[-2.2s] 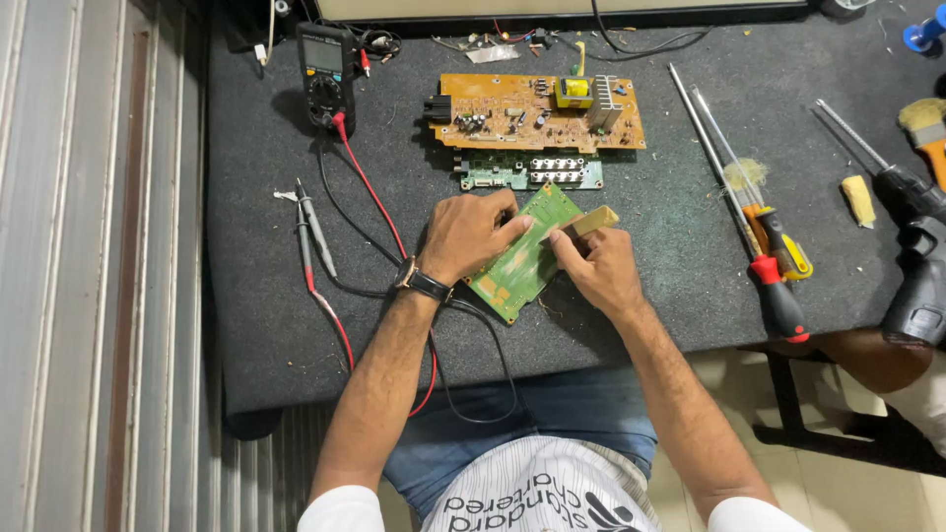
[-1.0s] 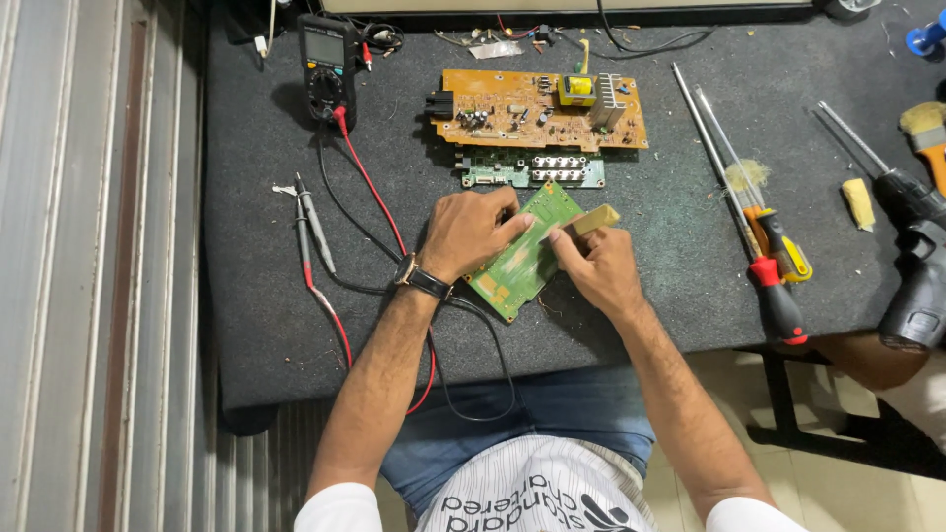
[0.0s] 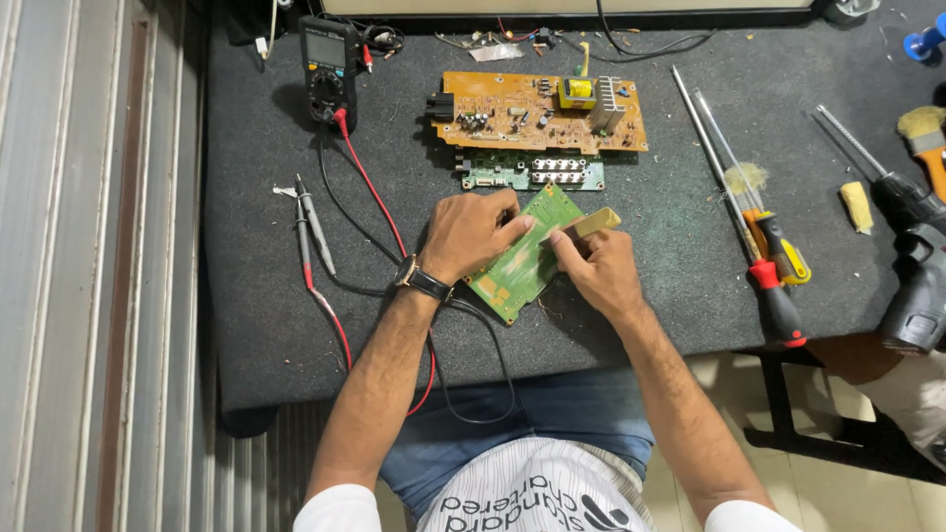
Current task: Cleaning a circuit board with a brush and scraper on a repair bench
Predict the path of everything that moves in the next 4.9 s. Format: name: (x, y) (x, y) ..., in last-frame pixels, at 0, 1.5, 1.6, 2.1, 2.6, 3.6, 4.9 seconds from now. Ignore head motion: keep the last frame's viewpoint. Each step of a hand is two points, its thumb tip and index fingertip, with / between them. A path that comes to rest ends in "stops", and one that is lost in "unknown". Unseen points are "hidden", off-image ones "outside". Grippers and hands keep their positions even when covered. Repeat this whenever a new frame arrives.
left hand: (532, 218)/(511, 223) (532, 218)/(511, 225) (534, 219)/(512, 223) (538, 221)/(515, 222) (655, 447)/(643, 455) (561, 420)/(556, 379) (562, 404)/(572, 365)

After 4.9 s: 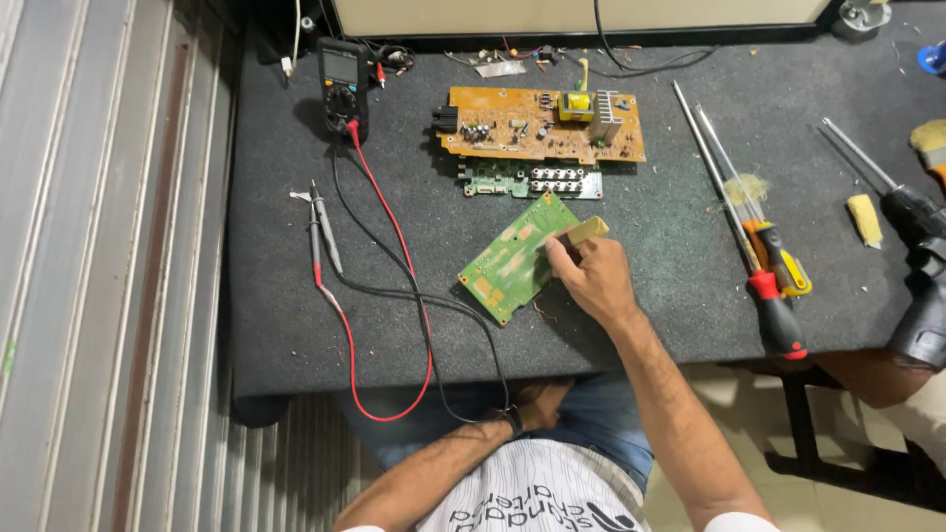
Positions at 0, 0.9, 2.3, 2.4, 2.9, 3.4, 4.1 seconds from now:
left hand: (566, 413)/(577, 374) (588, 434)/(585, 384) (514, 309)/(471, 247) stops

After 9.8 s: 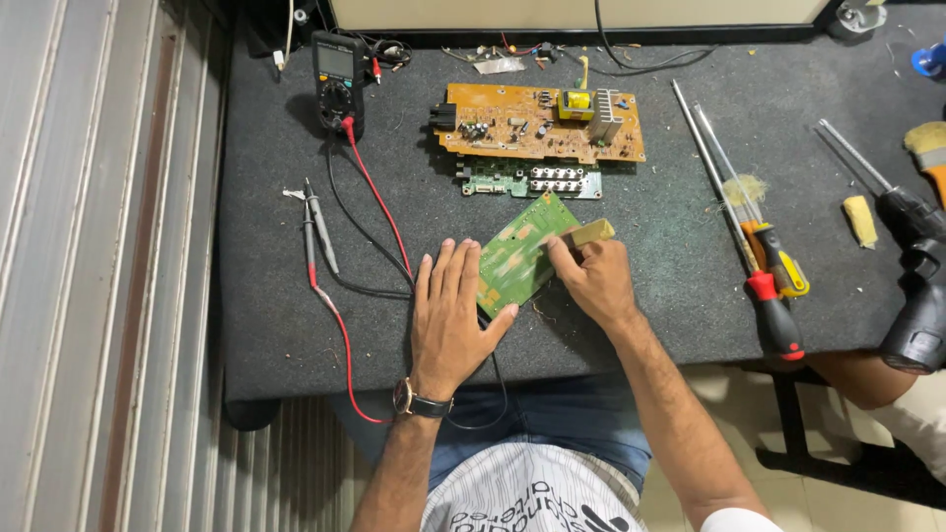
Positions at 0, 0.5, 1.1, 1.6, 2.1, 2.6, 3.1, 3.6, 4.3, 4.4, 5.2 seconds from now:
right hand: (552, 241)/(555, 257) (550, 242)/(552, 257) (545, 244)/(550, 261) (547, 244)/(553, 258) (546, 243)/(550, 259) (545, 244)/(551, 259) (545, 245)/(550, 258) (545, 247)/(549, 258) (545, 243)/(553, 263) (537, 250)/(556, 269) (592, 252)/(579, 221)

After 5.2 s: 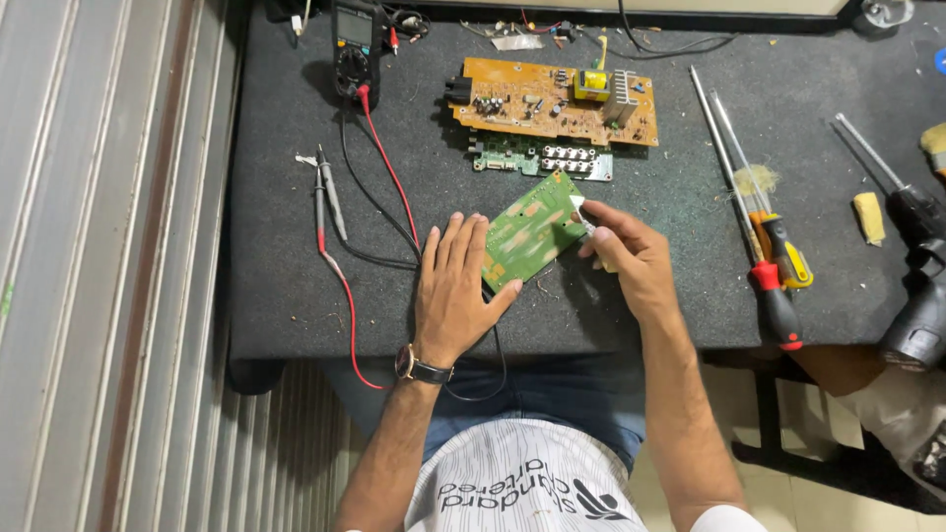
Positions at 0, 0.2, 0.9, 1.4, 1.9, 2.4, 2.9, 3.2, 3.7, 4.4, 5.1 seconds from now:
scraper blade with yellow taped handle: (590, 231) (588, 231) (569, 231) (564, 230) stops
right hand: (600, 232)/(589, 201) (589, 242)/(595, 192) (560, 231)/(563, 219) (559, 232)/(564, 228) (556, 234)/(561, 228) (555, 234)/(557, 229) (551, 238)/(553, 235) (554, 234)/(559, 232) (562, 230)/(567, 229) (555, 234)/(560, 231) (557, 233)/(559, 233)

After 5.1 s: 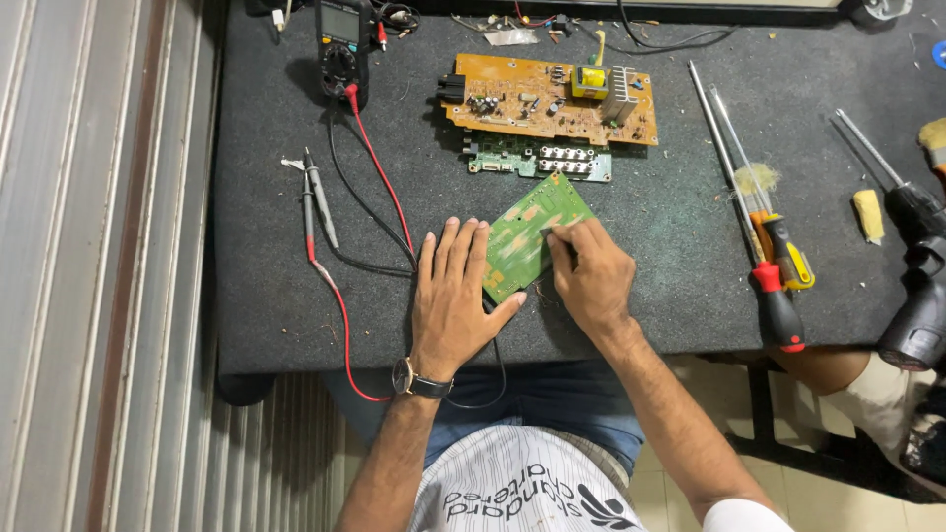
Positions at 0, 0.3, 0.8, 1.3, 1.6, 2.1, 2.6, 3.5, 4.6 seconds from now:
scraper blade with yellow taped handle: (556, 233) (551, 237) (554, 233) (560, 231) (558, 233) (566, 238) (603, 256) (636, 243) (590, 241)
right hand: (554, 238)/(556, 238) (548, 241)/(552, 239) (551, 237)/(555, 236) (557, 234)/(560, 234) (555, 238)/(557, 238) (555, 237)/(559, 222) (602, 229)/(597, 211) (616, 223)/(601, 222) (559, 225)/(558, 215)

